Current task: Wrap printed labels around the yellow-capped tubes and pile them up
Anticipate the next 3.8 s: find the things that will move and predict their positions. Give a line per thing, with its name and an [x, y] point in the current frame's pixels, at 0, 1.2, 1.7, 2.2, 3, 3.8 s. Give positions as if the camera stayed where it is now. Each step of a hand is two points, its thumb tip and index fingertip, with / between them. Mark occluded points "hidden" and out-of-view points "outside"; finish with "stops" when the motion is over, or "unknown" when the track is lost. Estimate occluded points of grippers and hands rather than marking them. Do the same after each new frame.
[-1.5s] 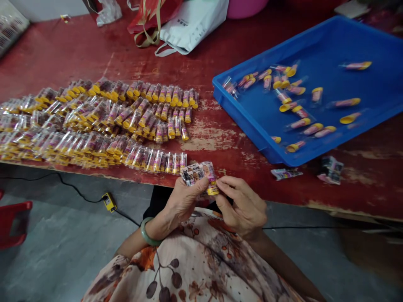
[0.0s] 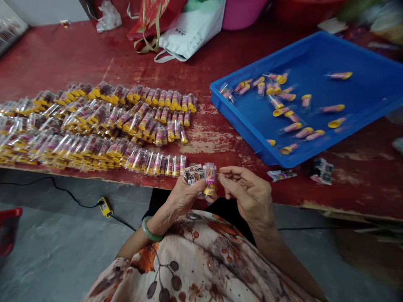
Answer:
stack of printed label sleeves: [193, 174] [152, 173] [165, 171] [179, 170] [187, 168] [181, 168]
yellow-capped pink tube: hidden hidden hidden hidden [230, 186] [220, 185]
left hand: [210, 180]/[213, 179] [152, 170]/[162, 168] [173, 168]/[176, 167] [190, 170]/[184, 163] [203, 164]/[197, 170] [198, 165]/[193, 167]
right hand: [222, 179]/[222, 171] [154, 90]/[161, 90] [263, 81]/[267, 82] unknown

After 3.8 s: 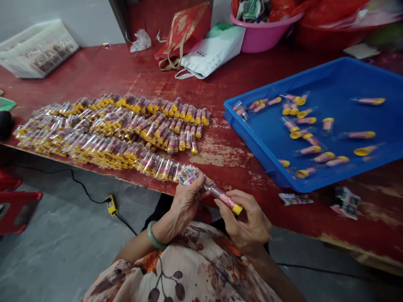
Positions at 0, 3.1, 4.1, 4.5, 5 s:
stack of printed label sleeves: [189, 176] [151, 195] [177, 194] [180, 196] [181, 197]
yellow-capped pink tube: [225, 198] [169, 206] [193, 194] [196, 195] [197, 195]
left hand: [205, 175]/[201, 176] [161, 206]/[165, 192] [193, 201]/[193, 193] [197, 205]/[196, 193] [198, 206]/[198, 198]
right hand: [220, 203]/[229, 198] [166, 211]/[164, 194] [201, 205]/[197, 201] [205, 210]/[200, 204] [205, 212]/[200, 205]

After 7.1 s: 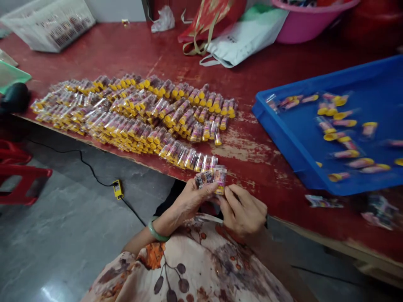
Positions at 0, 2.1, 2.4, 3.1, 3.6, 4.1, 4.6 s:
stack of printed label sleeves: [204, 179] [194, 174] [198, 178] [187, 175] [194, 175] [195, 181] [197, 183]
yellow-capped pink tube: [220, 180] hidden hidden [223, 192] [215, 241] [231, 202] [226, 199]
left hand: [219, 184]/[220, 184] [206, 179]/[204, 169] [215, 189]/[210, 181] [199, 172]/[195, 168] [206, 173]/[201, 169] [207, 176]/[203, 172] [214, 182]/[209, 178]

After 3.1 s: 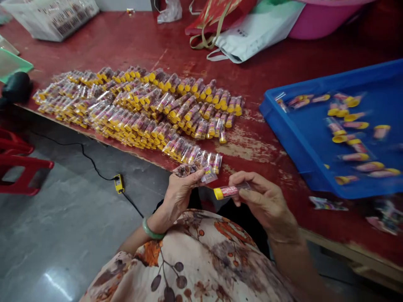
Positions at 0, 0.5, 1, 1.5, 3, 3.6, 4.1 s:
stack of printed label sleeves: [193, 172] [199, 173] [200, 178] [203, 180] [214, 184] [202, 173] [172, 161]
yellow-capped pink tube: [229, 191] [218, 238] [236, 201] [232, 198] [231, 191] [223, 168] [220, 123]
left hand: [205, 170]/[200, 166] [212, 171]/[206, 166] [213, 174]/[208, 170] [220, 180]/[215, 176] [233, 192]/[230, 189] [212, 173]/[216, 174] [184, 153]/[189, 156]
right hand: [241, 188]/[237, 183] [222, 245]/[218, 244] [235, 206]/[238, 196] [225, 206]/[233, 201] [248, 203]/[246, 197] [223, 157]/[222, 147] [218, 117]/[218, 111]

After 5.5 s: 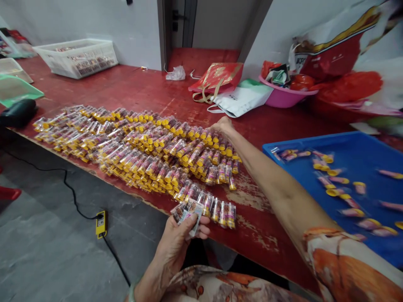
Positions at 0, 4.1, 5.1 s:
stack of printed label sleeves: [188, 215] [221, 250] [234, 245]
yellow-capped pink tube: hidden [259, 258] [290, 268]
left hand: [198, 213]/[203, 216] [232, 244]/[225, 246] [252, 242]/[234, 246]
right hand: [206, 126]/[211, 125] [237, 237]/[240, 241] [285, 270]/[289, 262]

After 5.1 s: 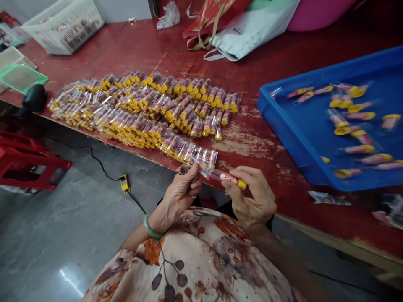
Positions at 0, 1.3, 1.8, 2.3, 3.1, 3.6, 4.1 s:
stack of printed label sleeves: [191, 169] [197, 175] [181, 187] [177, 183] [150, 192] [142, 195] [142, 193]
yellow-capped pink tube: [229, 179] hidden hidden hidden [184, 196] [167, 193] [153, 190]
left hand: [201, 164]/[195, 173] [194, 174]/[194, 173] [193, 199]/[188, 186] [178, 185]/[175, 190] [157, 188]/[162, 196] [148, 193]/[155, 195] [148, 193]/[159, 191]

